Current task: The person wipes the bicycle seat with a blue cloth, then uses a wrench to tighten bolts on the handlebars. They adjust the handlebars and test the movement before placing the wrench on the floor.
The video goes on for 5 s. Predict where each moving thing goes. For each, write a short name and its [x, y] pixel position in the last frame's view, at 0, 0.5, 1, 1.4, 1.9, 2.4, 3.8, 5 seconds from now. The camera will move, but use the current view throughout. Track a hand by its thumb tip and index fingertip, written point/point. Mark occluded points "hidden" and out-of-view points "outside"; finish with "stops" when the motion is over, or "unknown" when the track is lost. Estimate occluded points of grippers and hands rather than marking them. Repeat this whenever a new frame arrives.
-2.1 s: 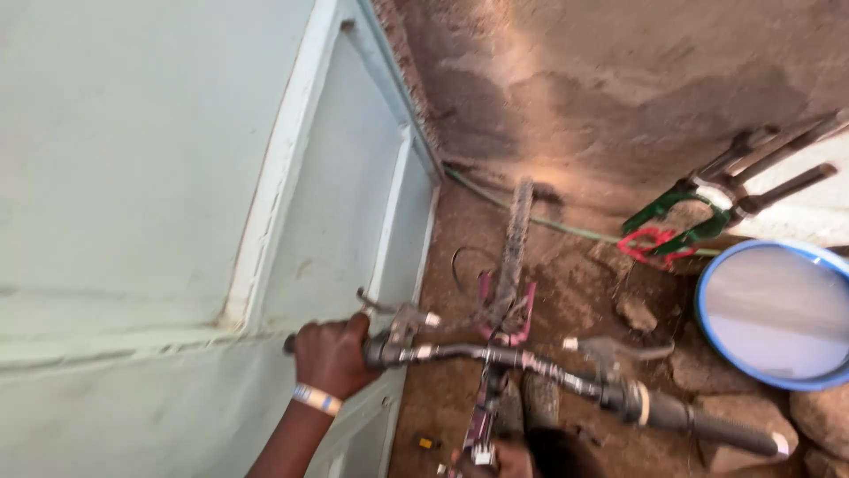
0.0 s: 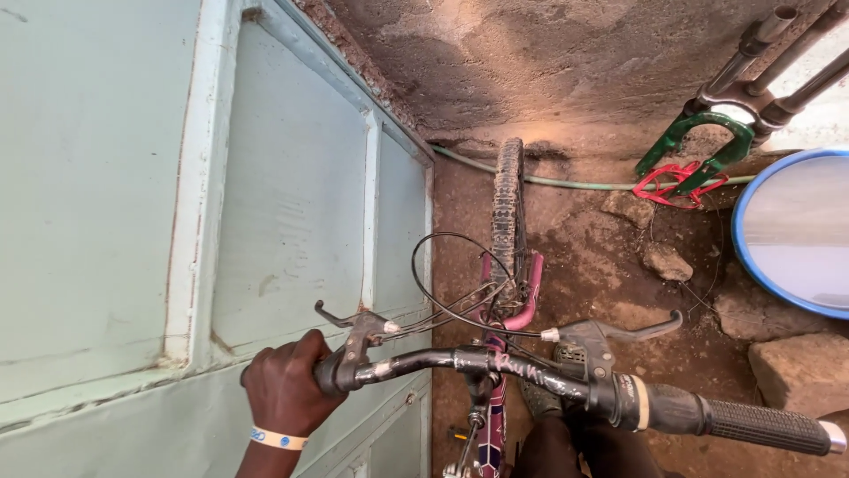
pink bicycle: [494, 418] [481, 410] [478, 466] outside [490, 470] [468, 475] [449, 393] [443, 394]
folding hex wrench multi-tool: [459, 467] outside [763, 382] [838, 430] [794, 360] [762, 437] [676, 357] [668, 355]
left hand: [342, 358]/[317, 368] [330, 365]/[322, 351] [341, 381]/[349, 353] [324, 417]/[327, 397] [348, 388]/[332, 315] [354, 377]/[346, 326] [501, 374]/[487, 374] [468, 352]/[475, 374]
right hand: [531, 409]/[532, 430] outside [743, 402]/[780, 413] [790, 428]/[845, 467] [770, 348]/[795, 386] [697, 434]/[680, 339] [631, 336]/[658, 309] [620, 327]/[640, 334]

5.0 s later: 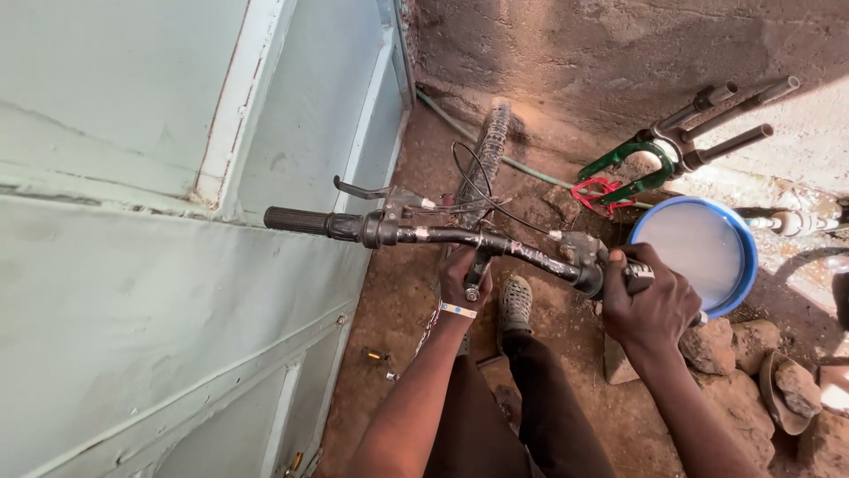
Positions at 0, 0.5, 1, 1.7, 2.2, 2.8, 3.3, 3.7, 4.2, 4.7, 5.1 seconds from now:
pink bicycle: [454, 285] [455, 277] [447, 300] [502, 348] [508, 357] [524, 373] [526, 391] [503, 380] [521, 377] [488, 372] [487, 393]
folding hex wrench multi-tool: [638, 275] [627, 261] [640, 272] [698, 283] [699, 358] [737, 318] [707, 314] [684, 311] [674, 325] [668, 336] [702, 342]
left hand: [485, 255]/[481, 275] [475, 249]/[479, 256] [475, 239]/[485, 276] [402, 302]/[402, 256] [384, 269]/[424, 227] [406, 353]/[397, 319] [455, 266]/[475, 237] [381, 375]/[381, 321] [415, 432]/[401, 386] [430, 324]/[439, 290] [411, 328]/[410, 293]
right hand: [617, 250]/[617, 263] [605, 245]/[609, 252] [620, 249]/[627, 252] [667, 269]/[702, 321] [662, 345]/[684, 399] [698, 317]/[720, 374] unknown

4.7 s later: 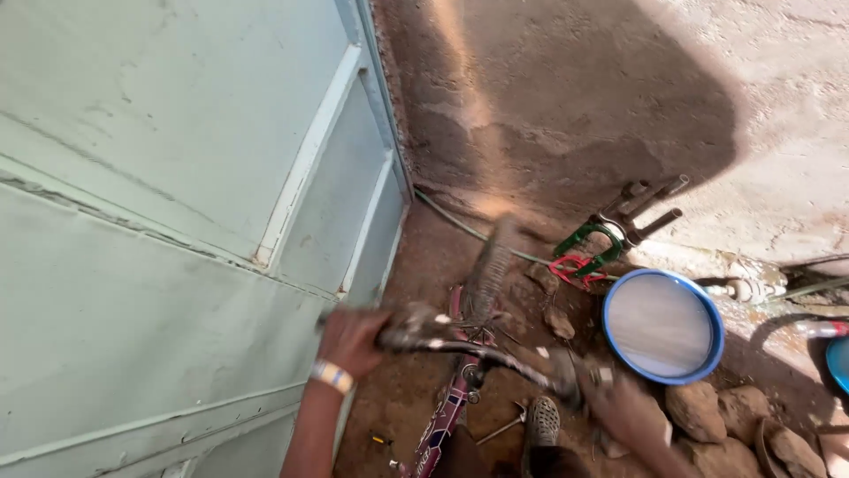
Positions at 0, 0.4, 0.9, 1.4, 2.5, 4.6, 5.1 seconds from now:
pink bicycle: [451, 402] [440, 415] [446, 433] [445, 434] [446, 377] [425, 456] [414, 456]
folding hex wrench multi-tool: [601, 378] [591, 364] [525, 322] [572, 369] [564, 328] [580, 328] [682, 408]
left hand: [401, 355]/[408, 329] [389, 361]/[389, 333] [385, 454]/[372, 423] [357, 389]/[367, 377] [362, 320]/[374, 304] unknown
right hand: [579, 400]/[581, 382] [564, 360]/[574, 372] [527, 341]/[552, 338] [554, 369]/[574, 395] [550, 328]/[560, 358] [550, 342]/[577, 356] [651, 408]/[643, 394]

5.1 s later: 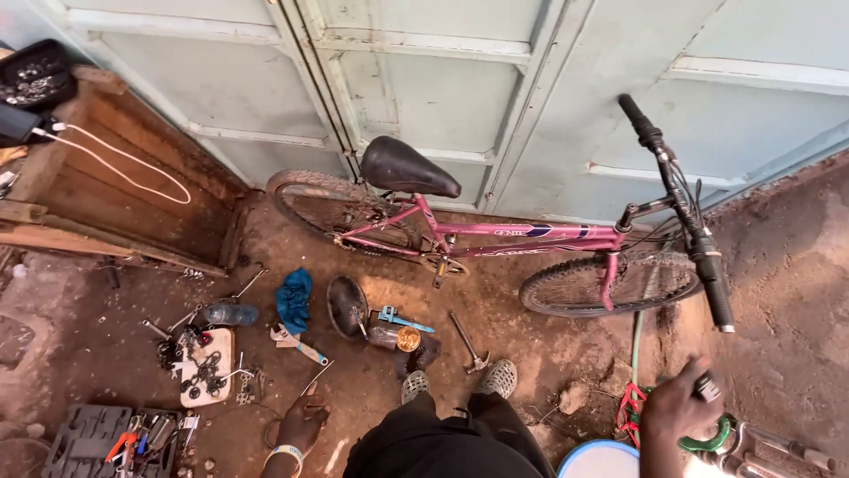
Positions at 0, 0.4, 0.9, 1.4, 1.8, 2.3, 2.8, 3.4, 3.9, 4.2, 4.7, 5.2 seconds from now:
folding hex wrench multi-tool: [707, 389] [626, 364] [542, 338] [495, 306] [523, 302] [442, 331] [452, 344] [440, 360] [435, 359] [412, 372] [375, 378] [426, 341]
left hand: [327, 408]/[323, 401] [310, 435]/[307, 431] [322, 399]/[319, 394] [453, 330]/[447, 324] [508, 280]/[511, 279] [432, 300]/[431, 305] [445, 314]/[441, 317] [433, 332]/[429, 337] [431, 326]/[427, 330] [410, 343]/[406, 347] [372, 349]/[367, 346] [417, 346]/[413, 328]

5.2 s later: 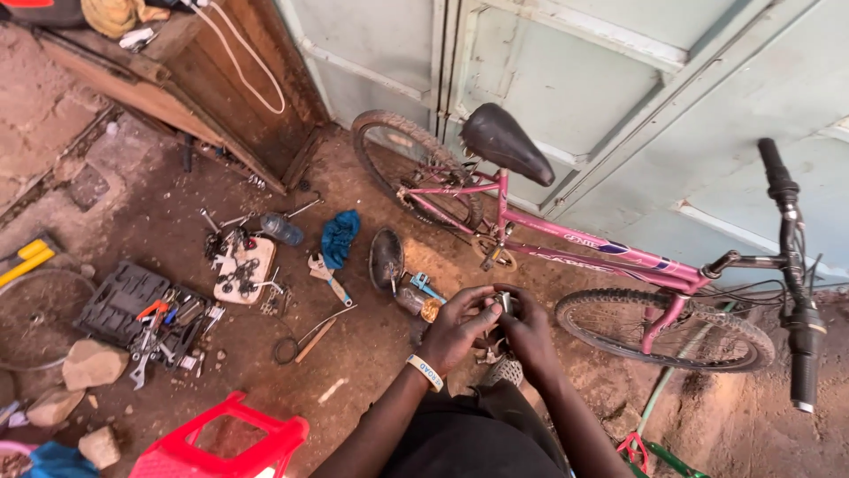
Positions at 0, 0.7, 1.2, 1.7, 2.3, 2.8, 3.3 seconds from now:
folding hex wrench multi-tool: [504, 304] [576, 405] [537, 342] [495, 343] [322, 333] [350, 309] [349, 329]
left hand: [500, 304]/[493, 288] [299, 420]/[295, 413] [337, 418]/[330, 414] [272, 364]/[270, 359] [279, 318]/[281, 313] [335, 317]/[332, 314] [325, 320]/[325, 318]
right hand: [490, 302]/[496, 287] [563, 376]/[569, 385] [529, 336]/[536, 341] [478, 327]/[490, 331] [313, 333]/[321, 333] [343, 310]/[345, 311] [344, 323]/[345, 325]

